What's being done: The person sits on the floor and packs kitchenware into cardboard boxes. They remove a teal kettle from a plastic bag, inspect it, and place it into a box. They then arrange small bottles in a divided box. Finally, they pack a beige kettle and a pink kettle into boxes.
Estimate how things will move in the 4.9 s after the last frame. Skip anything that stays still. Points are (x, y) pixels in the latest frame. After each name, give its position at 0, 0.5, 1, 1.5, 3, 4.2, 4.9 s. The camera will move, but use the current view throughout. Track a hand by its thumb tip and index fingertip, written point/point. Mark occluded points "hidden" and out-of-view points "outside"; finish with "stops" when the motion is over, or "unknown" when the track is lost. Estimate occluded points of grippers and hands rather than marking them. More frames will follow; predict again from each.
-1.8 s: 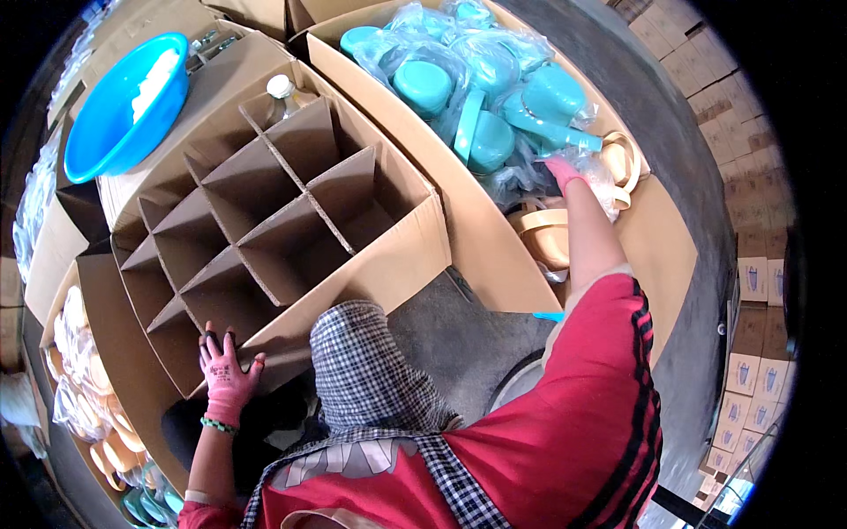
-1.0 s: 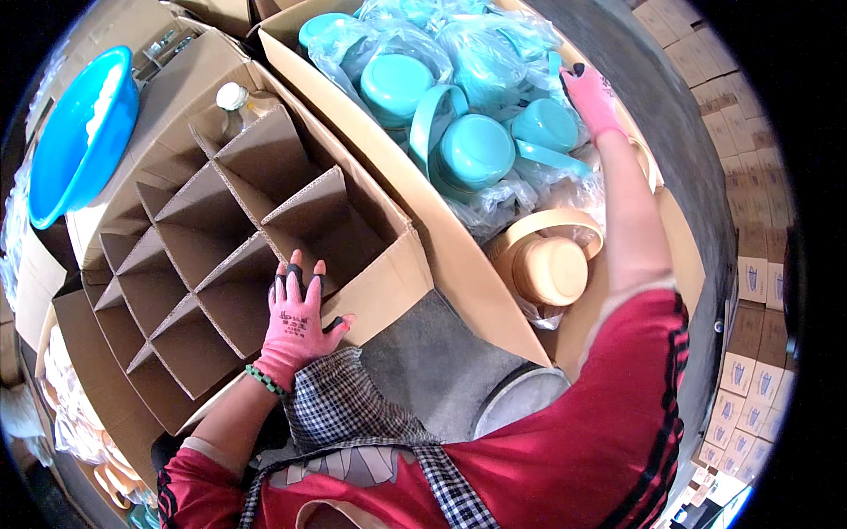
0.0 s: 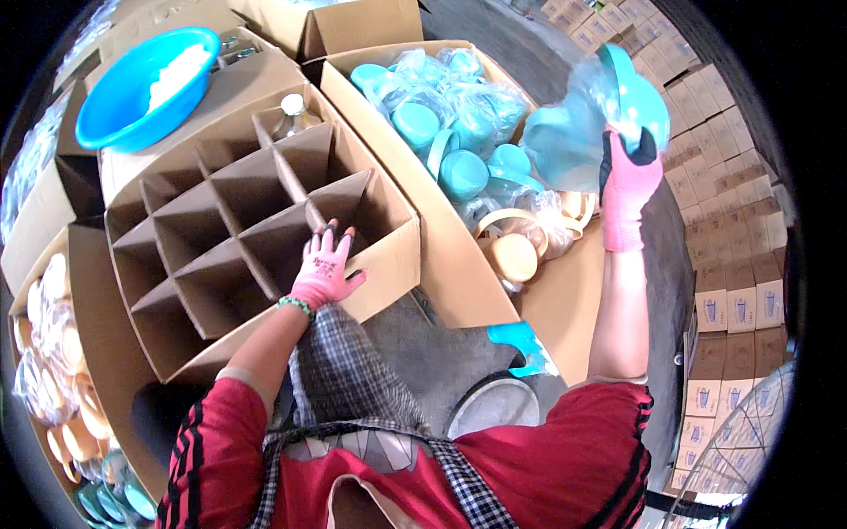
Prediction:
teal thermos with copper band: (596, 122) hidden (151, 495) (212, 375) (159, 494) (216, 357) (239, 395)
clear plastic bag: (576, 126) (192, 256) (208, 366) (262, 334) (109, 367) (111, 391) (111, 391)
round teal thermos base cap: hidden hidden hidden hidden (96, 413) (149, 296) (188, 304)
left hand: (360, 271)/(343, 225) (188, 398)/(131, 359) (234, 476)/(173, 451) (252, 456)/(211, 432) (70, 464)/(55, 460) (245, 465)/(190, 415) (213, 387)/(174, 339)

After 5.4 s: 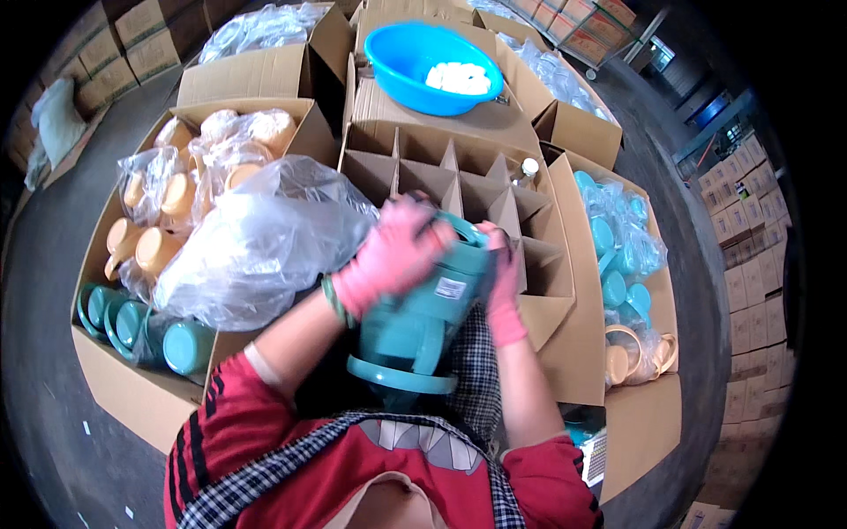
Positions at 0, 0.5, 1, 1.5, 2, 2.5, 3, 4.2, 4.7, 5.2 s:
round teal thermos base cap: (443, 227) (439, 224) (465, 117) (437, 146) (421, 169) (421, 171) (419, 162) (328, 220) (322, 249) (322, 255)
silvered glass thermos liner: (525, 175) (525, 175) (525, 175) (525, 175) (520, 183) (516, 194) (562, 185) (448, 206) (424, 249) (429, 259)
left hand: (438, 252)/(433, 225) (429, 223)/(428, 198) (442, 158)/(433, 126) (427, 172)/(410, 155) (390, 169)/(397, 174) (391, 172)/(397, 175) (378, 166)/(388, 163) (367, 214)/(388, 196) (361, 221)/(398, 225) (348, 219)/(389, 225)
right hand: (496, 232)/(486, 225) (499, 237)/(486, 226) (489, 174)/(519, 118) (447, 156)/(442, 179) (525, 156)/(534, 150) (512, 186)/(526, 180) (584, 183)/(607, 179) (479, 223)/(492, 187) (456, 272)/(443, 237) (450, 284)/(446, 256)

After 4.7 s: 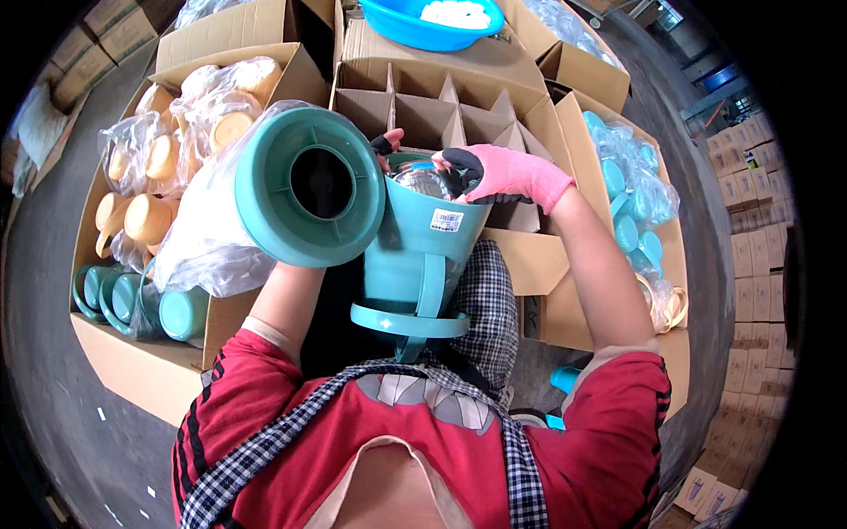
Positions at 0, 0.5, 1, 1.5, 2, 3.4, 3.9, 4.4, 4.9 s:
teal thermos with copper band: (420, 258) (423, 263) (430, 247) (432, 243) (415, 242) (421, 252) (429, 265) (416, 278) (411, 278)
round teal thermos base cap: (311, 186) (309, 194) (447, 112) (447, 168) (427, 163) (451, 175) (459, 181) (479, 236) (475, 235)
left hand: (353, 152)/(395, 155) (338, 152)/(385, 156) (395, 118)/(387, 55) (407, 168)/(408, 142) (397, 125)/(406, 135) (443, 158)/(430, 157) (455, 180)/(436, 178) (415, 175)/(449, 184) (413, 172)/(451, 182)
right hand: (462, 208)/(446, 171) (455, 220)/(450, 191) (552, 90)/(488, 96) (513, 152)/(475, 156) (489, 171)/(477, 160) (516, 149)/(492, 146) (495, 161)/(475, 161) (498, 245)/(485, 228) (465, 237)/(486, 225)

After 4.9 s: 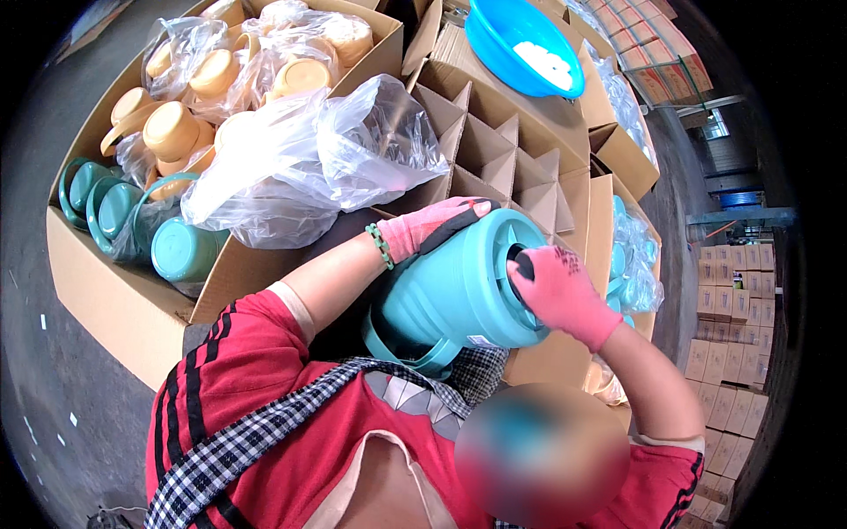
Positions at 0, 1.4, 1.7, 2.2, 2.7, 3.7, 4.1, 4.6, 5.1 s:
teal thermos with copper band: (443, 294) (457, 272) (457, 272) (453, 265) (475, 230) (510, 335) (636, 366) (633, 381) (681, 374)
clear plastic bag: (307, 161) (509, 118) (470, 207) (453, 204) (587, 275) (459, 342) (611, 351) (608, 364) (677, 353)
round teal thermos base cap: (511, 275) (503, 215) (503, 215) (506, 217) hidden hidden hidden hidden hidden
left hand: (493, 202)/(511, 222) (455, 94)/(461, 104) (394, 203)/(404, 200) (359, 343)/(376, 319) (373, 307)/(384, 257) (468, 325)/(488, 250) (478, 233)/(476, 208) (470, 264)/(462, 234) (464, 262)/(454, 233)
right hand: (512, 277)/(529, 272) (567, 234)/(569, 228) (491, 349)/(491, 336) (417, 320)/(425, 316) (592, 290)/(602, 276) (501, 392)/(485, 370) (628, 442)/(623, 414) (622, 430)/(610, 405) (668, 401)/(673, 386)

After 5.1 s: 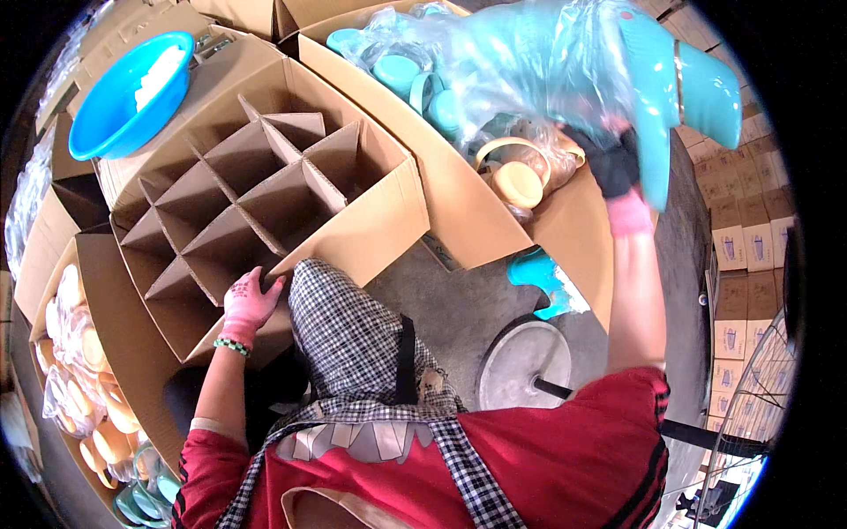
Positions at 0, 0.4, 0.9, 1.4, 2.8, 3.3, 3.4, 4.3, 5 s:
teal thermos with copper band: (589, 79) (559, 90) (568, 103) (563, 94) (517, 92) stops
clear plastic bag: (536, 73) (549, 108) (545, 102) (542, 97) hidden hidden hidden hidden hidden
left hand: (281, 281)/(256, 270) (282, 288)/(258, 278) (282, 291)/(259, 282) (289, 289)/(266, 276) (280, 287)/(258, 262) (245, 367)/(238, 351) (246, 381)/(237, 366) (191, 475)/(174, 457) (273, 382)/(268, 373)
right hand: (617, 121)/(602, 99) (567, 141)/(572, 143) (562, 127)/(567, 126) (586, 117)/(581, 117) (425, 327)/(427, 327) (406, 361)/(428, 339) (392, 350)/(408, 332) outside outside

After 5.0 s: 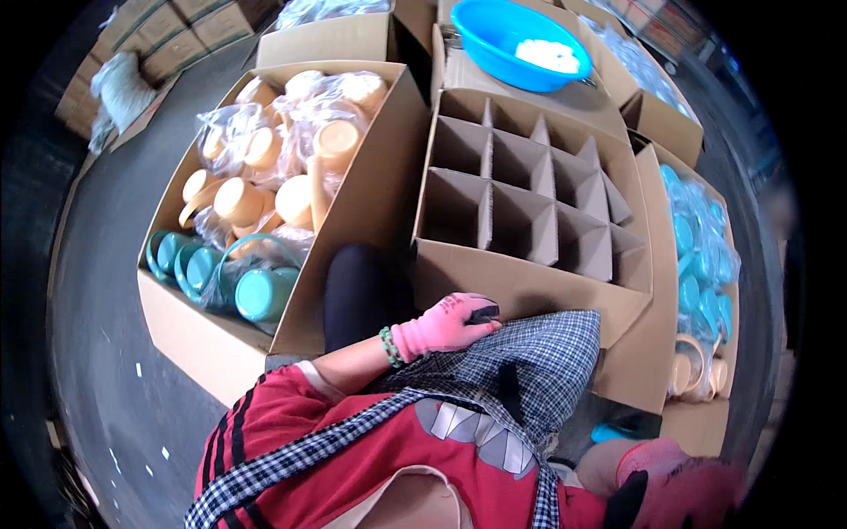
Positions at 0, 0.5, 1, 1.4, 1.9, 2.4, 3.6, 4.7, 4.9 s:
blue plastic basin with white pieces: (520, 45) (520, 45) (520, 45) (520, 45) (507, 40) (496, 17) (496, 17) hidden hidden
cardboard box with grid dividers: (529, 212) (529, 212) (529, 212) (534, 207) (514, 199) (510, 201) (532, 217) (565, 135) (519, 69)
left hand: (495, 328)/(490, 319) (472, 285)/(465, 261) (436, 241)/(422, 215) (525, 274)/(516, 252) (523, 292)/(522, 268) (513, 294)/(519, 272) (419, 307)/(429, 313) (428, 283)/(480, 280) (383, 261)/(430, 245)
right hand: (570, 479)/(540, 449) (580, 368)/(551, 355) (523, 293)/(542, 271) (551, 253)/(557, 247) (545, 64)/(534, 67) (507, 76)/(507, 79) (568, 308)/(585, 288) (582, 334)/(616, 268) (343, 417)/(226, 367)

